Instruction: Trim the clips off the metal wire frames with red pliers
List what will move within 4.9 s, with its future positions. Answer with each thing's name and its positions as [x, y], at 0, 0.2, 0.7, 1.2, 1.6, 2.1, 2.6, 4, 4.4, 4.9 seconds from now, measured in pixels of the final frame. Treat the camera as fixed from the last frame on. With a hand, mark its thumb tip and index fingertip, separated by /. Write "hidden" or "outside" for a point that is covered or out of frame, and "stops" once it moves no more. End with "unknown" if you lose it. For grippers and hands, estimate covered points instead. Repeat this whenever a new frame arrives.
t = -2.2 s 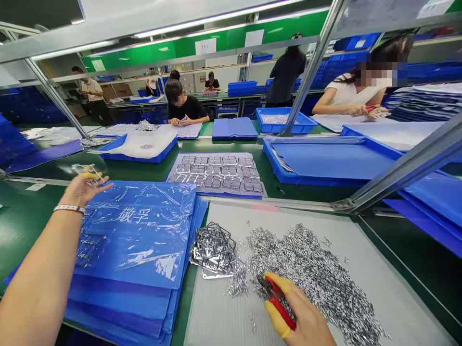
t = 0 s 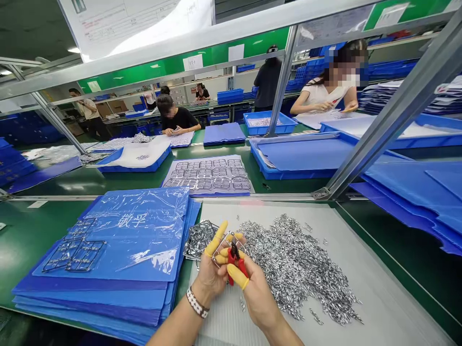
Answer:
red pliers: [235, 261] [236, 255] [236, 266] [238, 268] [239, 269] [244, 269] [245, 258] [248, 266] [250, 266] [242, 276]
left hand: [217, 236]/[227, 226] [217, 236]/[231, 229] [211, 231]/[229, 226] [214, 233]/[229, 227] [216, 234]/[230, 229] [216, 235]/[231, 230] [216, 235]/[231, 231] [213, 233]/[233, 234] [211, 233]/[230, 232] [211, 232]/[229, 231]
right hand: [227, 260]/[221, 248] [231, 254]/[223, 247] [240, 268]/[236, 257] [240, 268]/[236, 255] [241, 269]/[239, 260] [248, 268]/[243, 251] [247, 257]/[244, 247] [255, 267]/[252, 259] [255, 267]/[254, 259] [247, 278]/[245, 270]

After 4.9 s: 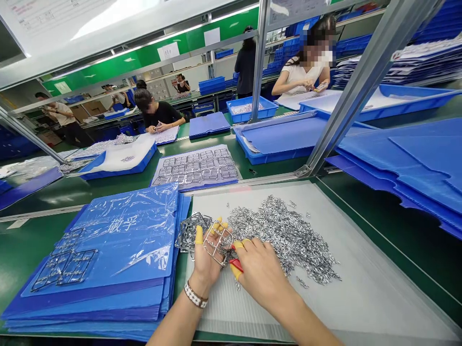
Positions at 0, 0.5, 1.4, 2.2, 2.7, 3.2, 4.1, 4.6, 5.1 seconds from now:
red pliers: [235, 259] [240, 260] [222, 283] [233, 251] [232, 251] [242, 244] stops
metal wire frame with clips: [218, 242] [217, 242] [222, 241] [219, 247] [219, 248] [223, 248] [227, 250] stops
left hand: [201, 224]/[219, 220] [199, 226]/[218, 220] [203, 223]/[220, 216] [206, 225]/[222, 217] [206, 226]/[223, 218] [209, 227]/[228, 224] [214, 228]/[233, 227] stops
right hand: [240, 261]/[237, 254] [245, 261]/[240, 252] [226, 274]/[215, 271] [232, 252]/[229, 241] [232, 252]/[229, 242] [243, 244]/[243, 237] [245, 247]/[243, 241] [252, 247]/[245, 240] [251, 243]/[247, 239]

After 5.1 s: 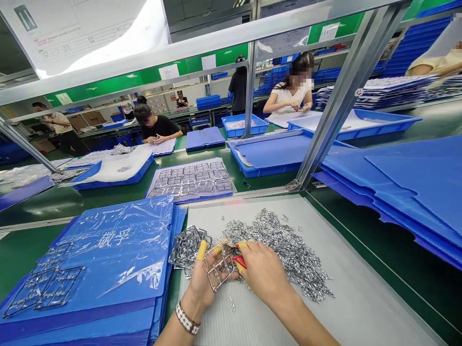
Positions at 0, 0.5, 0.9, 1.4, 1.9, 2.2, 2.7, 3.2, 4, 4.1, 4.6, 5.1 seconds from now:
red pliers: [238, 257] [244, 264] [247, 264] [249, 260] [247, 260] [246, 260] [246, 260] [246, 258] [248, 253] [241, 250] [236, 248] [228, 251]
metal wire frame with clips: [220, 266] [217, 266] [217, 266] [217, 264] [215, 264] [215, 264] [215, 264] [215, 263] [201, 253] [197, 253] [193, 251] [182, 254]
left hand: [207, 240]/[228, 243] [199, 241]/[218, 233] [202, 239]/[224, 235] [202, 240]/[225, 238] [201, 240]/[223, 239] [201, 240]/[222, 239] [202, 240]/[222, 239] [202, 240]/[222, 238] [184, 238]/[201, 228] [179, 239]/[195, 226] [172, 241]/[186, 224] [155, 245]/[177, 223]
right hand: [245, 258]/[241, 253] [247, 262]/[241, 251] [253, 261]/[244, 245] [254, 256]/[248, 243] [253, 258]/[246, 245] [253, 259]/[246, 243] [251, 258]/[245, 243] [250, 258]/[244, 250] [249, 255]/[243, 245] [243, 254]/[237, 244] [240, 251]/[232, 242] [237, 254]/[226, 248]

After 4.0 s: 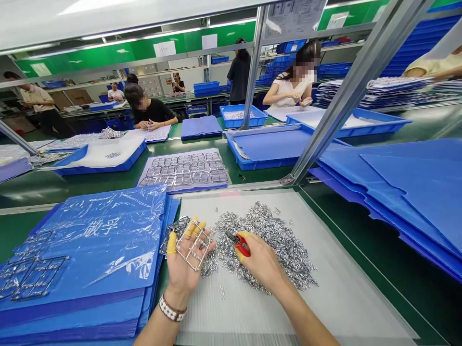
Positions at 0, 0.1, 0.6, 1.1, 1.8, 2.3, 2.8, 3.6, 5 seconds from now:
red pliers: [240, 244] [233, 242] [229, 239] [220, 242] [226, 250] [235, 240] [240, 238] [239, 249] [247, 262]
metal wire frame with clips: [193, 245] [189, 245] [185, 243] [174, 246] [195, 294] [204, 292] [206, 297] [204, 309] [208, 304]
small metal clip: hidden hidden [194, 241] hidden hidden [218, 244] [221, 251] [227, 257] [228, 255]
left hand: [176, 230]/[194, 220] [171, 231]/[189, 218] [164, 233]/[179, 215] [145, 237]/[169, 214] [216, 248]/[219, 266] [219, 246]/[217, 258] [223, 249]/[225, 259] [231, 264]/[240, 269] [225, 256]/[232, 263]
right hand: [241, 247]/[235, 237] [236, 245]/[229, 236] [232, 242]/[225, 233] [229, 245]/[219, 239] [231, 254]/[212, 241] [225, 244]/[222, 228] [230, 242]/[229, 236] [228, 251]/[226, 247] [243, 266]/[237, 254]

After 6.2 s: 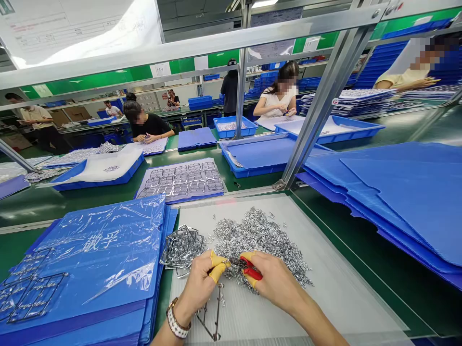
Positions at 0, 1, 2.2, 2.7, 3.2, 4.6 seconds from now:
red pliers: [248, 267] [221, 248] [219, 263] [214, 269] [212, 267] [219, 256]
metal wire frame with clips: [209, 310] [208, 269] [202, 254] [199, 252] [198, 251] [202, 254]
left hand: [225, 263]/[230, 273] [204, 242]/[220, 250] [186, 236]/[201, 227] [184, 240]/[195, 226] [186, 241]/[194, 226] [188, 243]/[201, 231]
right hand: [250, 270]/[242, 267] [220, 250]/[213, 243] [220, 265]/[218, 257] [216, 268]/[215, 261] [217, 267]/[212, 254] [226, 257]/[223, 253]

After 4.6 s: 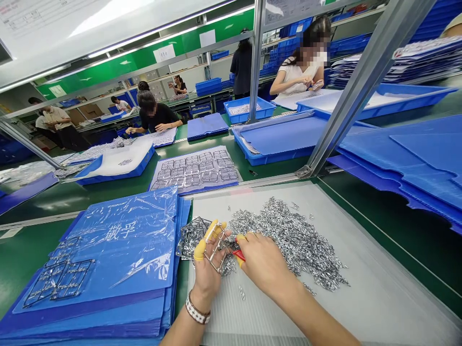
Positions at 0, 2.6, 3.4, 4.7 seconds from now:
red pliers: [237, 251] [259, 264] [236, 257] [246, 252]
metal wire frame with clips: [219, 249] [189, 252] hidden hidden
metal wire frame with clips: [72, 279] [221, 251] [223, 251] [224, 253]
left hand: [204, 237]/[216, 225] [203, 230]/[220, 221] [211, 234]/[225, 225] [210, 234]/[229, 229]
right hand: [245, 252]/[241, 247] [256, 265]/[248, 249] [237, 257]/[233, 250] [248, 253]/[245, 244]

